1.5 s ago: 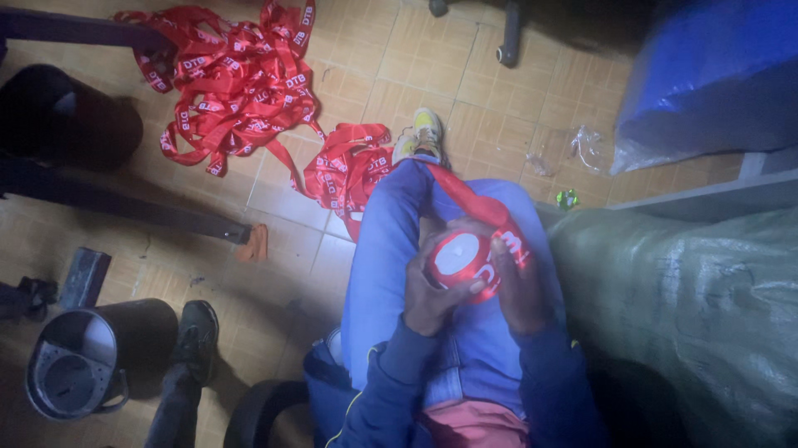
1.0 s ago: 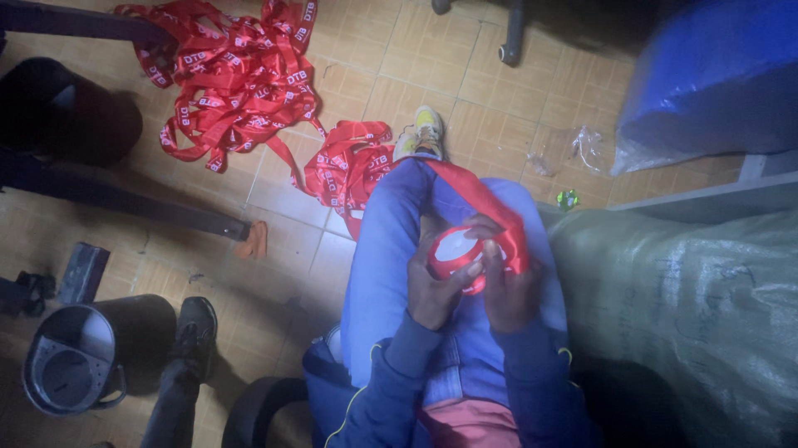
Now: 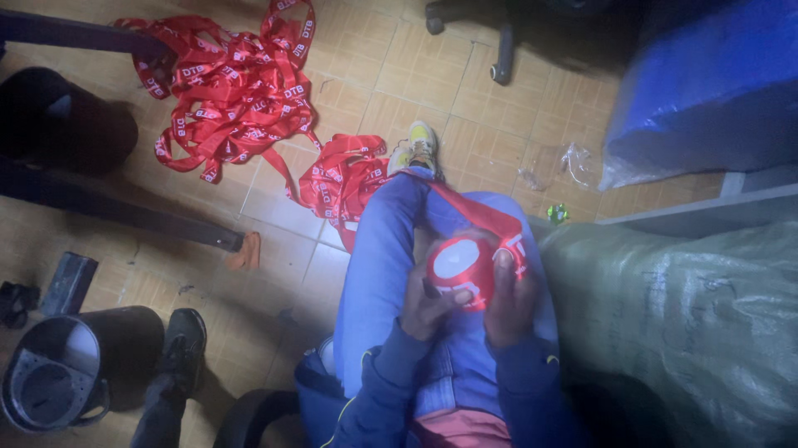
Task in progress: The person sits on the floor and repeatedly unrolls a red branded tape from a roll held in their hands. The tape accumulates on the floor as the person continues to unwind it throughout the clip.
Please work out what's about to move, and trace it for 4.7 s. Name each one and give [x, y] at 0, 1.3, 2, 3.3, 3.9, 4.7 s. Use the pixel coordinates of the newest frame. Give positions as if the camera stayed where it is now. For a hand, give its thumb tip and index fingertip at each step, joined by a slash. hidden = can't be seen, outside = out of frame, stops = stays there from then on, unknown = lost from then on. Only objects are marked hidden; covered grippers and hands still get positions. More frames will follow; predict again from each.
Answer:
left hand: [475, 292]/[468, 246] [460, 283]/[453, 240] [479, 289]/[449, 245] [487, 285]/[451, 242] [460, 286]/[434, 238] [466, 292]/[445, 228]
right hand: [498, 256]/[494, 237] [486, 265]/[491, 256] [500, 259]/[488, 248] [505, 275]/[499, 268] [504, 243]/[486, 246] [517, 264]/[509, 245]

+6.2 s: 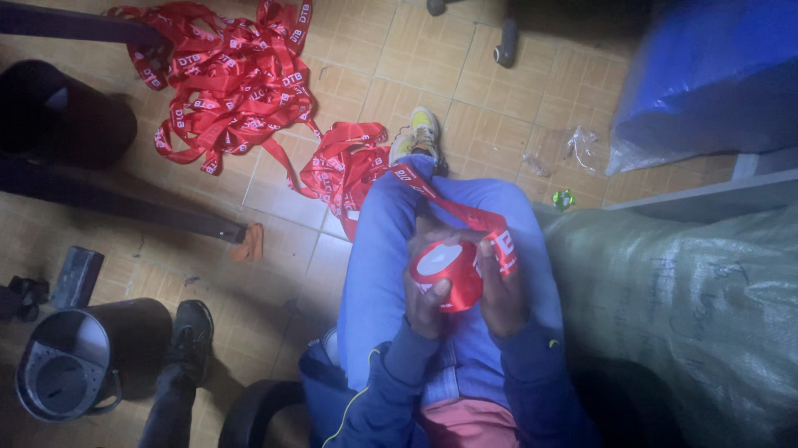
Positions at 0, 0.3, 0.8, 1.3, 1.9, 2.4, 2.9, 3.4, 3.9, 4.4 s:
red branded ribbon roll with white core: [445, 270] [464, 256] [448, 270] [456, 253] [447, 253] [470, 249] [457, 265] [454, 265] [445, 256] [453, 253]
left hand: [443, 277]/[448, 242] [468, 271]/[448, 232] [465, 293]/[453, 239] [489, 271]/[451, 233] [472, 279]/[449, 238] [479, 274]/[452, 231] [472, 296]/[457, 242] [476, 296]/[453, 236] [478, 283]/[445, 234] [490, 273]/[445, 227]
right hand: [475, 238]/[453, 245] [496, 238]/[487, 236] [495, 254]/[472, 252] [494, 241]/[484, 239] [465, 256]/[472, 257] [511, 248]/[500, 239] [496, 238]/[473, 245] [489, 230]/[473, 238] [485, 247]/[474, 248] [491, 263]/[480, 259]

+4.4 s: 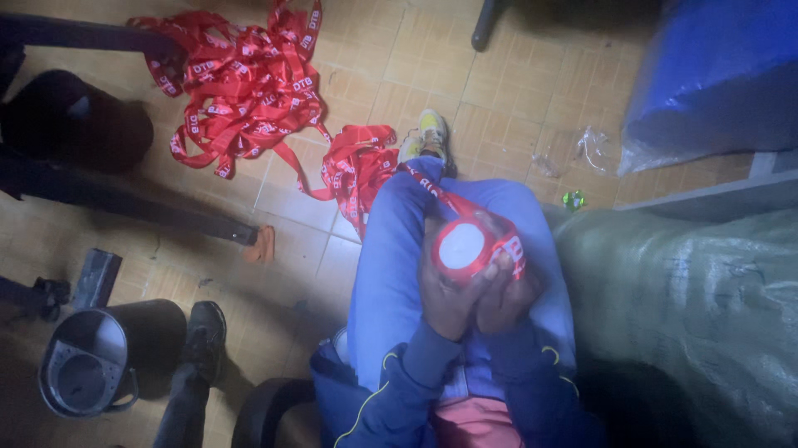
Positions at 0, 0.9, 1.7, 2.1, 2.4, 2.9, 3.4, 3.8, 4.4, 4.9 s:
left hand: [500, 269]/[455, 224] [477, 263]/[446, 231] [464, 276]/[465, 243] [466, 270]/[466, 237] [496, 268]/[459, 228] [481, 260]/[462, 228] [481, 272]/[466, 233] [479, 278]/[463, 224] [475, 268]/[468, 222] [476, 260]/[452, 226]
right hand: [501, 260]/[490, 256] [526, 272]/[479, 195] [491, 231]/[457, 231] [496, 232]/[477, 229] [503, 235]/[501, 223] [503, 219]/[483, 216] [504, 234]/[487, 231] [501, 240]/[487, 237] [494, 227]/[480, 213] [488, 239]/[480, 233]

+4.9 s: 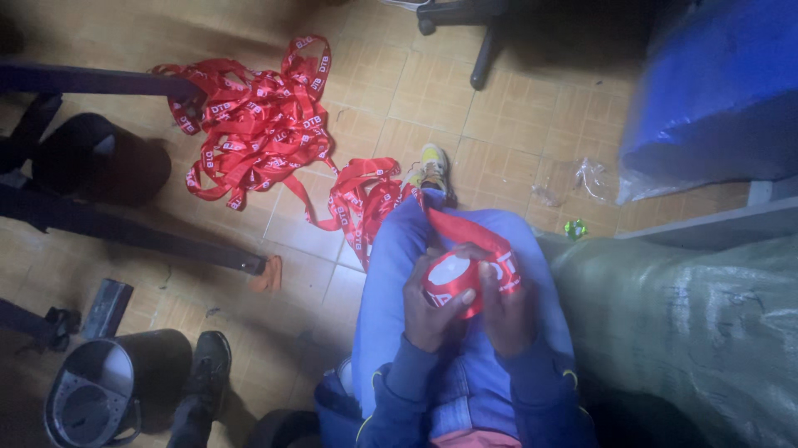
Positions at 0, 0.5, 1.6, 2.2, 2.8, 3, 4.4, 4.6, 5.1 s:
left hand: [474, 290]/[452, 258] [484, 294]/[455, 260] [480, 300]/[469, 263] [479, 318]/[465, 265] [481, 294]/[444, 258] [474, 295]/[435, 257] [470, 305]/[456, 264] [484, 298]/[452, 262] [475, 293]/[453, 261]
right hand: [487, 270]/[479, 265] [491, 268]/[485, 268] [503, 254]/[489, 290] [499, 250]/[476, 276] [492, 265]/[474, 250] [478, 284]/[467, 239] [500, 257]/[486, 262] [489, 267]/[510, 270] [500, 263]/[487, 264]

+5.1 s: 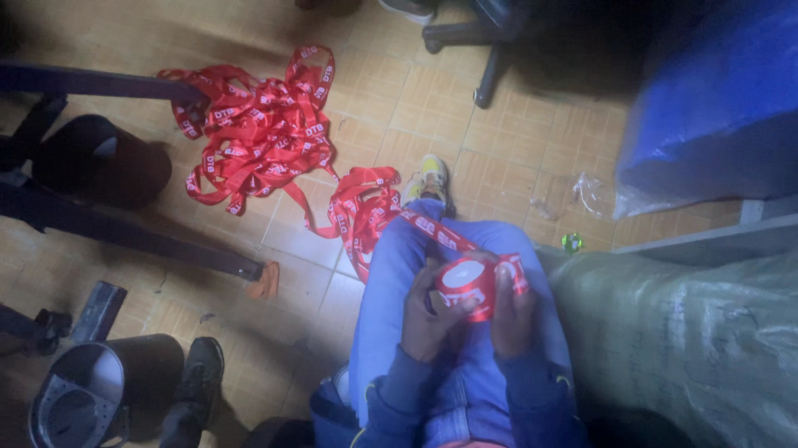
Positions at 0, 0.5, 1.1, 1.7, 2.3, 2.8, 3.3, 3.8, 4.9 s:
red branded ribbon roll with white core: [466, 285] [459, 296] [452, 294] [450, 299] [451, 294] [443, 286] [440, 291] [445, 301] [448, 296]
left hand: [476, 299]/[453, 266] [467, 310]/[463, 270] [458, 312]/[456, 267] [464, 314]/[459, 269] [475, 319]/[450, 268] [477, 297]/[440, 261] [470, 305]/[435, 266] [463, 310]/[447, 270] [469, 313]/[443, 279]
right hand: [500, 270]/[487, 270] [492, 268]/[478, 282] [488, 276]/[472, 277] [487, 277]/[469, 281] [487, 275]/[472, 293] [475, 296]/[484, 284] [471, 285]/[456, 265] [477, 287]/[471, 278] [479, 282]/[475, 281]

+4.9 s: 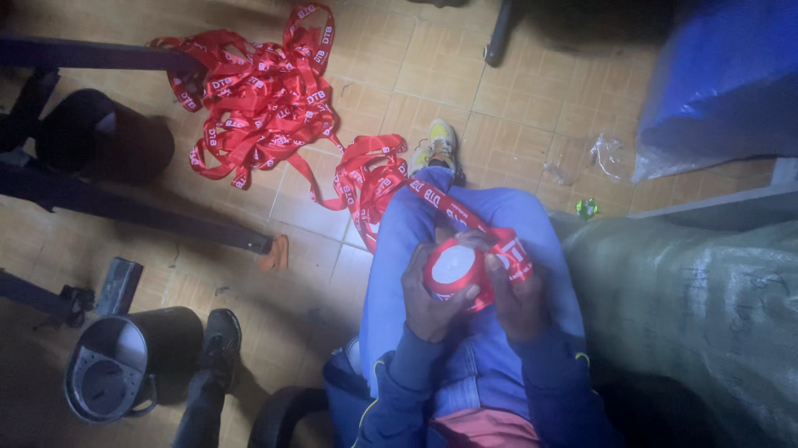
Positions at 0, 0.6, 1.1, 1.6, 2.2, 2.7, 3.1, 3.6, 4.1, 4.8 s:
red branded ribbon roll with white core: [458, 271] [472, 260] [477, 265] [439, 261] [441, 264] [456, 266] [460, 275] [466, 268] [479, 265] [478, 268]
left hand: [479, 289]/[452, 254] [493, 286]/[461, 251] [477, 283]/[468, 247] [466, 273]/[435, 237] [461, 268]/[448, 246] [484, 280]/[453, 246] [479, 284]/[460, 249] [492, 287]/[458, 256] [479, 281]/[472, 256] [485, 287]/[471, 256]
right hand: [490, 256]/[486, 255] [510, 246]/[511, 257] [518, 249]/[502, 256] [525, 270]/[575, 210] [552, 233]/[558, 234] [531, 259]/[525, 259] [519, 258]/[503, 256] [499, 255]/[474, 250] [510, 247]/[487, 244] [506, 247]/[475, 247]

